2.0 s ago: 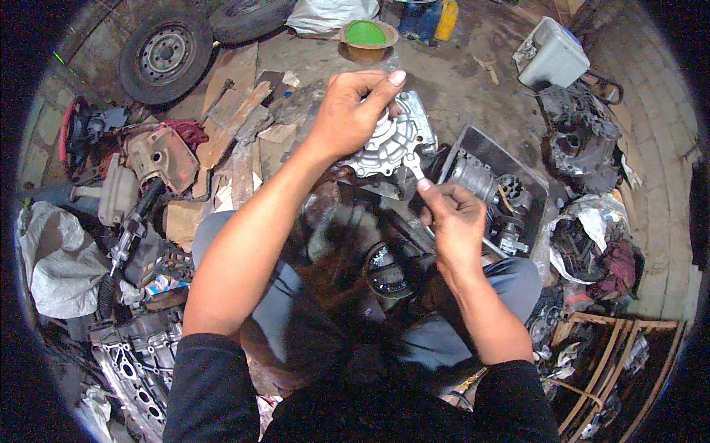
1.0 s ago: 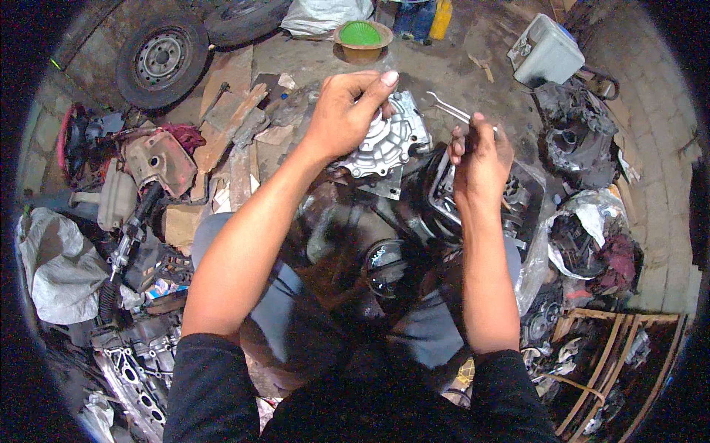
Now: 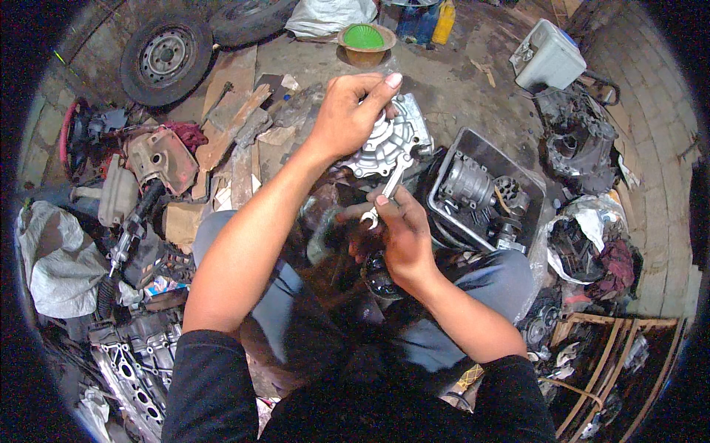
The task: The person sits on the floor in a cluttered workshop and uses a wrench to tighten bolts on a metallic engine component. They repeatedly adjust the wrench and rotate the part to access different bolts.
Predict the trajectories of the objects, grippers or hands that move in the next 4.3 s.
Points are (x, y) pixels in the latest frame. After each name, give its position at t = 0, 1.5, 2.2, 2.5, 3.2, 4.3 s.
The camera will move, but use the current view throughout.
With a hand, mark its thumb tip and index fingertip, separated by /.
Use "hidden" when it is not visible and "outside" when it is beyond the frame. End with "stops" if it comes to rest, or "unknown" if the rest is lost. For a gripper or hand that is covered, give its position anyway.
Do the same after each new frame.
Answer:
silver open-ended wrench: (387, 190) (458, 128) (387, 192) (384, 191) (415, 193) (472, 140)
right hand: (376, 207)/(370, 199) (467, 136)/(460, 130) (374, 204)/(369, 201) (373, 198)/(368, 192) (418, 196)/(420, 194) (493, 138)/(485, 138)

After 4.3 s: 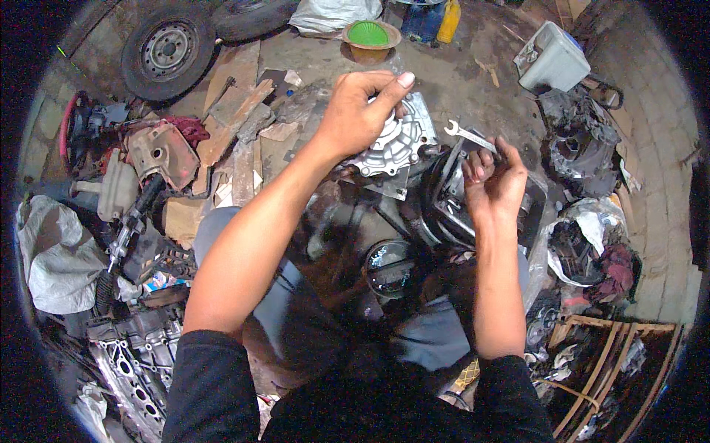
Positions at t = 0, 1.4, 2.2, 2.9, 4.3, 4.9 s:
silver open-ended wrench: (479, 141) (385, 184) (401, 194) (449, 163) (390, 191) (382, 183)
right hand: (500, 139)/(492, 139) (378, 186)/(363, 190) (398, 205)/(384, 212) (459, 164)/(462, 161) (374, 198)/(375, 197) (374, 180)/(356, 176)

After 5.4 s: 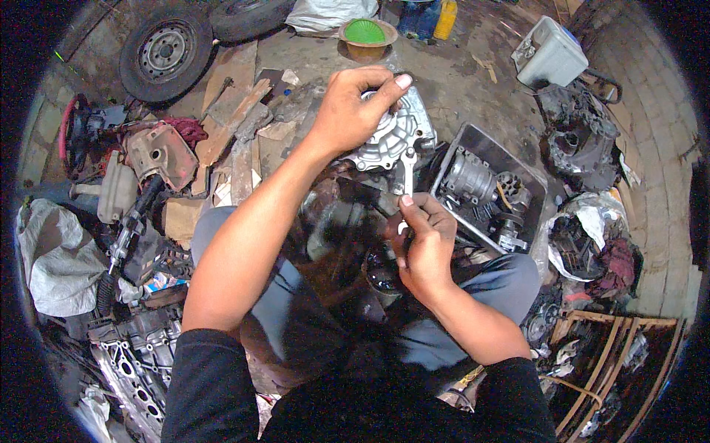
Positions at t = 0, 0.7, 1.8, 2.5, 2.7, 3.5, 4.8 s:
silver open-ended wrench: (408, 190) (443, 149) (393, 194) (406, 187) (423, 186) (461, 121) (419, 191)
right hand: (404, 196)/(397, 208) (452, 144)/(453, 142) (383, 207)/(378, 202) (404, 191)/(399, 189) (424, 187)/(422, 193) (477, 121)/(472, 125) (426, 199)/(420, 183)

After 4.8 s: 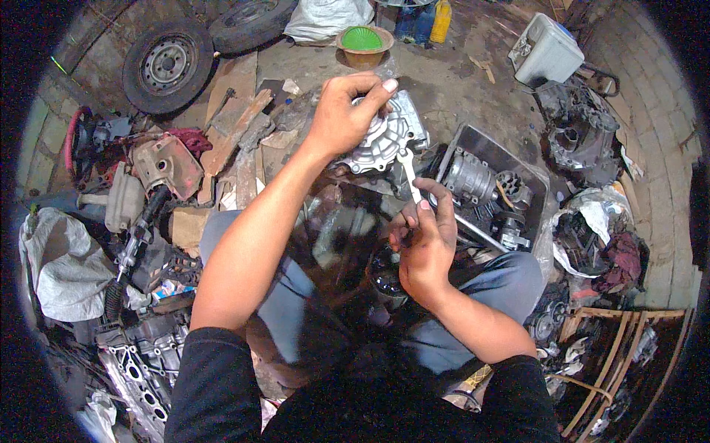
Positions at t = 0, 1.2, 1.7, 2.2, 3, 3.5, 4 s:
silver open-ended wrench: (415, 190) (459, 116) (416, 196) (405, 185) (432, 138) (465, 135) (416, 192)
right hand: (421, 198)/(416, 183) (471, 109)/(472, 115) (415, 197)/(416, 181) (404, 185)/(407, 173) (433, 124)/(443, 116) (474, 138)/(474, 137) (418, 198)/(413, 192)

